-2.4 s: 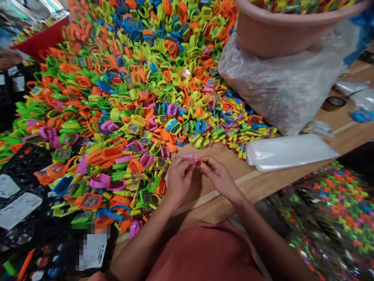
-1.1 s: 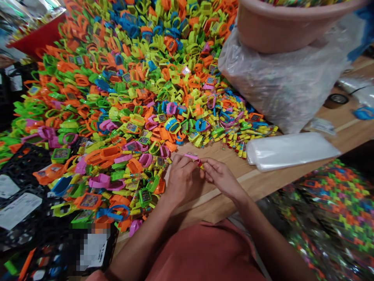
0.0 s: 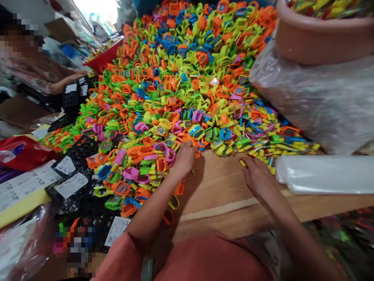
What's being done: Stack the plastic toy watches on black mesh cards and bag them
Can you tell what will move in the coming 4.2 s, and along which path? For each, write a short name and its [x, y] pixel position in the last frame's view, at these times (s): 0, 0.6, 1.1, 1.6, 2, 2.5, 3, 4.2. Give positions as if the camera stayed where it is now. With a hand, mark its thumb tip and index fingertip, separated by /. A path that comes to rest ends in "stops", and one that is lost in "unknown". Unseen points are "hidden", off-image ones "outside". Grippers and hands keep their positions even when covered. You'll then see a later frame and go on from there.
orange toy watch: [195, 150] [217, 158] [218, 159] [216, 163] [161, 149] hidden hidden hidden
lime yellow toy watch: hidden hidden hidden hidden hidden [218, 145] [219, 153] [223, 160]
small yellow-capped tube: [243, 163] [224, 166] [224, 167] [225, 169] hidden hidden hidden hidden
small yellow-capped tube: hidden hidden hidden hidden hidden [231, 153] [230, 163] [231, 167]
left hand: [193, 153]/[197, 156] [218, 166]/[225, 166] [217, 167]/[225, 166] [216, 170]/[223, 171] [168, 152]/[168, 147] [221, 150]/[222, 151] [221, 156]/[218, 157] [229, 165]/[222, 167]
right hand: [246, 167]/[241, 160] [225, 169]/[219, 164] [226, 171]/[221, 165] [221, 173]/[219, 167] [227, 160]/[224, 155] [232, 156]/[228, 153] [230, 165]/[226, 161] [225, 171]/[224, 169]

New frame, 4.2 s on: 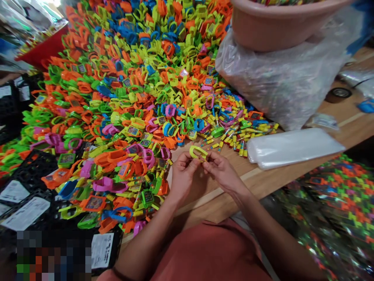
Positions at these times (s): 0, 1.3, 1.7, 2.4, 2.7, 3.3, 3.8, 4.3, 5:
yellow toy watch: hidden hidden [180, 149] [192, 152] [191, 151] [172, 152] hidden hidden hidden
orange toy watch: hidden [183, 162] [183, 162] [183, 162] [183, 162] [183, 162] [189, 165] [188, 158] [191, 159]
small yellow-capped tube: hidden [212, 150] [208, 155] [200, 157] [199, 160] [186, 160] hidden hidden hidden
left hand: [203, 157]/[198, 159] [171, 143]/[175, 143] [178, 153]/[183, 155] [192, 159]/[199, 158] [192, 159]/[199, 160] [169, 162]/[178, 164] [185, 163]/[189, 164] [192, 161]/[189, 162] [194, 164]/[190, 163]
right hand: [201, 163]/[201, 161] [212, 155]/[209, 145] [208, 158]/[203, 150] [199, 161]/[195, 155] [199, 164]/[194, 157] [203, 164]/[198, 159] [220, 158]/[225, 162] [197, 168]/[195, 163] [202, 169]/[197, 162]

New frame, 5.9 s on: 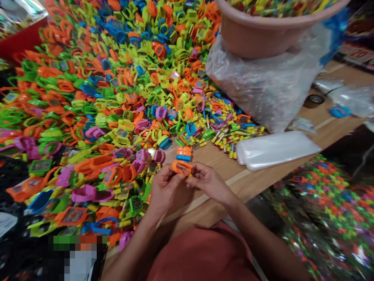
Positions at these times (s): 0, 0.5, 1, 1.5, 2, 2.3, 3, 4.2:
orange toy watch: [167, 177] [167, 177] [170, 179] [180, 169] [178, 171] [176, 175] hidden hidden
small yellow-capped tube: hidden hidden [201, 162] [196, 169] [189, 177] hidden hidden hidden
small yellow-capped tube: hidden hidden hidden [205, 163] [205, 163] [205, 163] hidden [194, 161]
left hand: [187, 173]/[184, 173] [160, 172]/[159, 176] [169, 177]/[170, 176] [183, 172]/[180, 169] [183, 172]/[182, 173] [174, 178]/[174, 180] [182, 152]/[189, 150] [185, 162]/[193, 161]
right hand: [184, 180]/[183, 175] [221, 146]/[221, 143] [202, 164]/[197, 160] [187, 177]/[183, 175] [189, 177]/[185, 176] [185, 179]/[179, 177] [210, 173]/[195, 172] [192, 165]/[189, 157]

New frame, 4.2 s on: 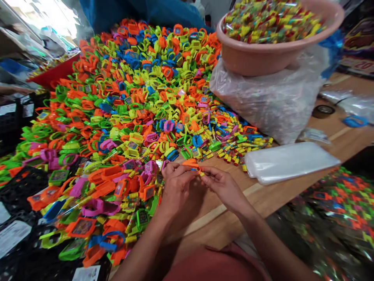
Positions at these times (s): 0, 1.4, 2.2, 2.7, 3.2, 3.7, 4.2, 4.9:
blue toy watch: hidden [191, 173] [194, 166] [192, 167] [194, 173] [155, 172] [116, 172] [116, 172]
orange toy watch: [191, 162] [191, 162] [191, 162] [191, 162] [191, 162] [191, 162] [192, 166] [196, 171]
small yellow-capped tube: hidden [221, 167] [204, 171] hidden hidden hidden hidden hidden
small yellow-capped tube: hidden hidden hidden hidden hidden [217, 162] [214, 171] [203, 176]
left hand: [192, 174]/[200, 173] [187, 173]/[191, 174] [198, 172]/[197, 171] [196, 172]/[190, 169] [200, 177]/[194, 176] [129, 159]/[120, 160] [189, 168]/[192, 168] [193, 178]/[202, 174]
right hand: [200, 178]/[196, 169] [224, 167]/[217, 165] [203, 174]/[199, 172] [202, 178]/[196, 178] [201, 181]/[199, 183] [221, 164]/[217, 165] [215, 172]/[210, 170] [202, 180]/[199, 174]

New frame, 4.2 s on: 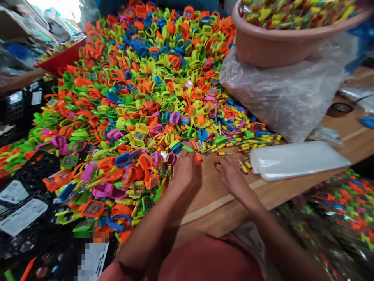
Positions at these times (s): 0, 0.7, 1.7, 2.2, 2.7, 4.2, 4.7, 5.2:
orange toy watch: [196, 158] [200, 164] [123, 147] hidden hidden hidden hidden hidden
green toy watch: [188, 149] [188, 149] [188, 149] [189, 154] [199, 160] [148, 155] hidden hidden
yellow toy watch: hidden hidden hidden hidden hidden hidden [177, 140] [204, 159]
small yellow-capped tube: [218, 165] [207, 169] hidden hidden hidden hidden hidden hidden
small yellow-capped tube: hidden hidden hidden [218, 159] [205, 166] hidden hidden hidden
small yellow-capped tube: hidden hidden hidden hidden hidden hidden [228, 169] [212, 164]
left hand: [193, 161]/[196, 160] [197, 170]/[206, 167] [177, 153]/[178, 156] [191, 159]/[192, 157] [196, 169]/[205, 166] [148, 155]/[152, 150] [180, 151]/[183, 148] [203, 166]/[208, 164]
right hand: [219, 166]/[214, 164] [206, 172]/[204, 166] [221, 157]/[215, 156] [219, 159]/[214, 159] [204, 170]/[200, 167] [232, 166]/[224, 163] [229, 168]/[223, 168] [213, 166]/[207, 163]

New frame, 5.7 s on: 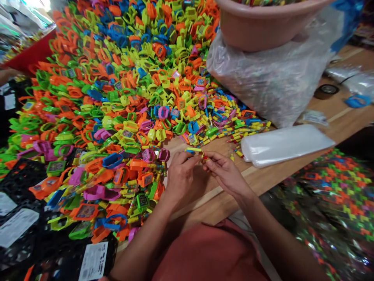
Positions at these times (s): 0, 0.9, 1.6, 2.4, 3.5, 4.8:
yellow toy watch: [195, 151] [186, 151] hidden hidden hidden hidden
blue toy watch: [191, 153] [191, 153] [190, 150] [197, 154] [95, 148] [95, 148]
small yellow-capped tube: hidden hidden [217, 160] [206, 159] hidden hidden
left hand: [194, 161]/[202, 157] [180, 162]/[190, 160] [191, 156]/[194, 155] [199, 162]/[205, 160] [167, 130]/[170, 129] [187, 154]/[183, 154]
right hand: [205, 161]/[200, 155] [202, 167]/[199, 158] [218, 160]/[216, 161] [207, 163]/[200, 157] [224, 130]/[218, 129] [205, 157]/[204, 155]

